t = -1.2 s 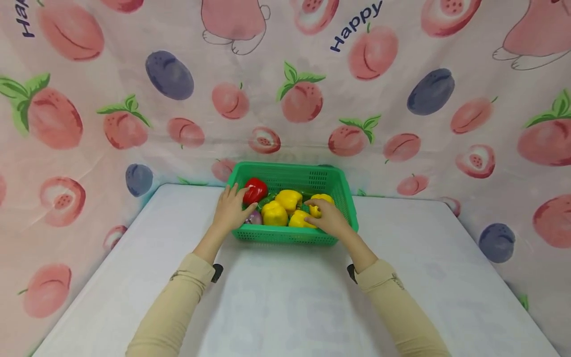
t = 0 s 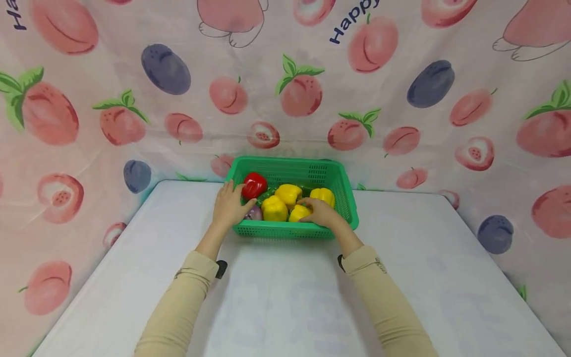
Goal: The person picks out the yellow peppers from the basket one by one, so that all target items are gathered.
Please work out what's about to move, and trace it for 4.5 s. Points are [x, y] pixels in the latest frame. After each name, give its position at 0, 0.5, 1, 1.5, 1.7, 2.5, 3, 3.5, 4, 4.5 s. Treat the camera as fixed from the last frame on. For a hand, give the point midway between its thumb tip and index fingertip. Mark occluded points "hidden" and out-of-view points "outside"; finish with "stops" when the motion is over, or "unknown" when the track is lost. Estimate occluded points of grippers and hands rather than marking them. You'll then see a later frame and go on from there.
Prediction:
yellow bell pepper: [301, 214] [301, 214] [301, 210] [301, 207] [303, 203] [312, 188] [323, 184] [338, 186] [355, 184] [366, 184]
right hand: [299, 211] [299, 210] [298, 206] [300, 199] [302, 194] [313, 183] [326, 179] [342, 181] [358, 180] [369, 178]

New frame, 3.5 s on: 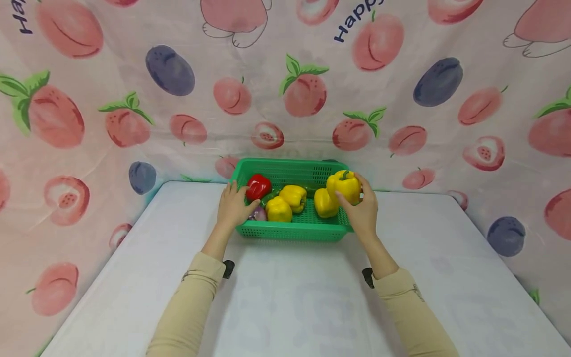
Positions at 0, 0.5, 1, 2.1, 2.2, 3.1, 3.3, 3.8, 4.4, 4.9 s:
yellow bell pepper: [344, 187] [360, 185] [372, 184] [371, 197] [371, 199] stops
right hand: [347, 182] [363, 180] [374, 179] [374, 189] [374, 191] [376, 198] [375, 198] [372, 197] [368, 191] [364, 182]

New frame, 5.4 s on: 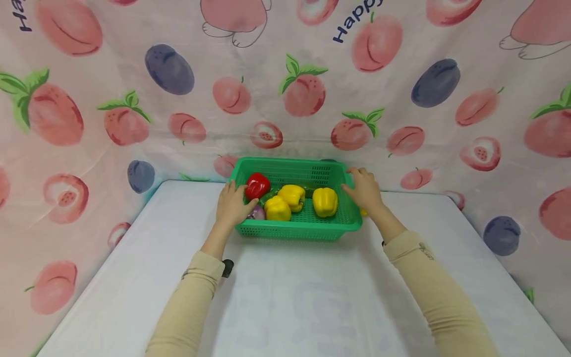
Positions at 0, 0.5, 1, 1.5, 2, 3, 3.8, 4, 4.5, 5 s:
yellow bell pepper: [325, 202] [325, 202] [325, 202] [325, 202] [325, 202] [320, 201] [321, 181] [322, 176] [324, 174] [333, 172]
right hand: [346, 179] [332, 180] [319, 183] [317, 184] [321, 177] [320, 191] [321, 169] [319, 165] [324, 164] [332, 161]

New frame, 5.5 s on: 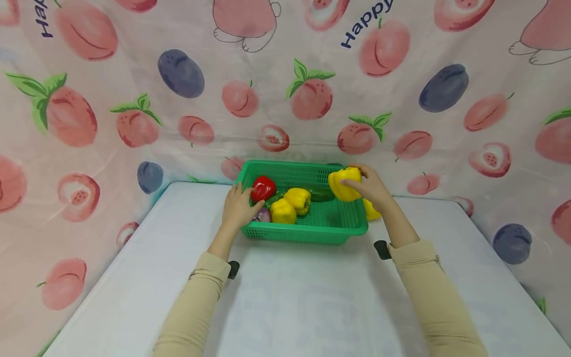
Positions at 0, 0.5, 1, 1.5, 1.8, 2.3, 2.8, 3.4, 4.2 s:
yellow bell pepper: [345, 183] [358, 190] [373, 199] [385, 205] [389, 207] [398, 204] [403, 203] [402, 202] [396, 207]
right hand: [347, 172] [361, 176] [376, 185] [388, 192] [392, 194] [405, 192] [410, 193] [407, 193] [401, 197]

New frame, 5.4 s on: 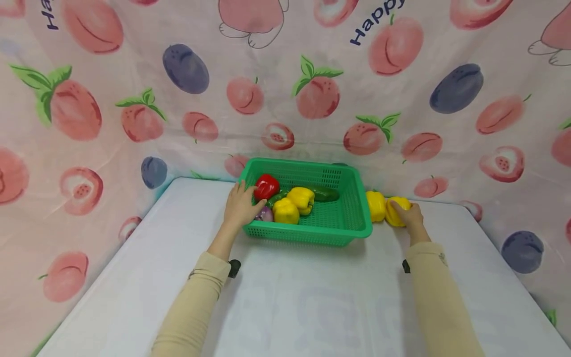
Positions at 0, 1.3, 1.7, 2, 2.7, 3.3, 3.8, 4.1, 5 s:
right hand: [404, 204] [402, 200] [403, 196] [403, 193] [387, 185] [356, 183] [341, 182] [327, 184] [294, 195]

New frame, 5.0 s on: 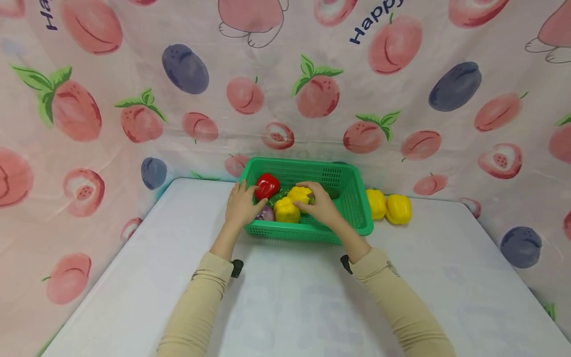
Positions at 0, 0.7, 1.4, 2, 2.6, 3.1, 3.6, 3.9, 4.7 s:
yellow bell pepper: [286, 210] [286, 210] [286, 209] [286, 212] [287, 213] [287, 211] [286, 206] [287, 204] [291, 190]
right hand: [296, 194] [284, 201] [283, 207] [286, 210] [287, 211] [286, 210] [287, 201] [287, 198] [293, 186]

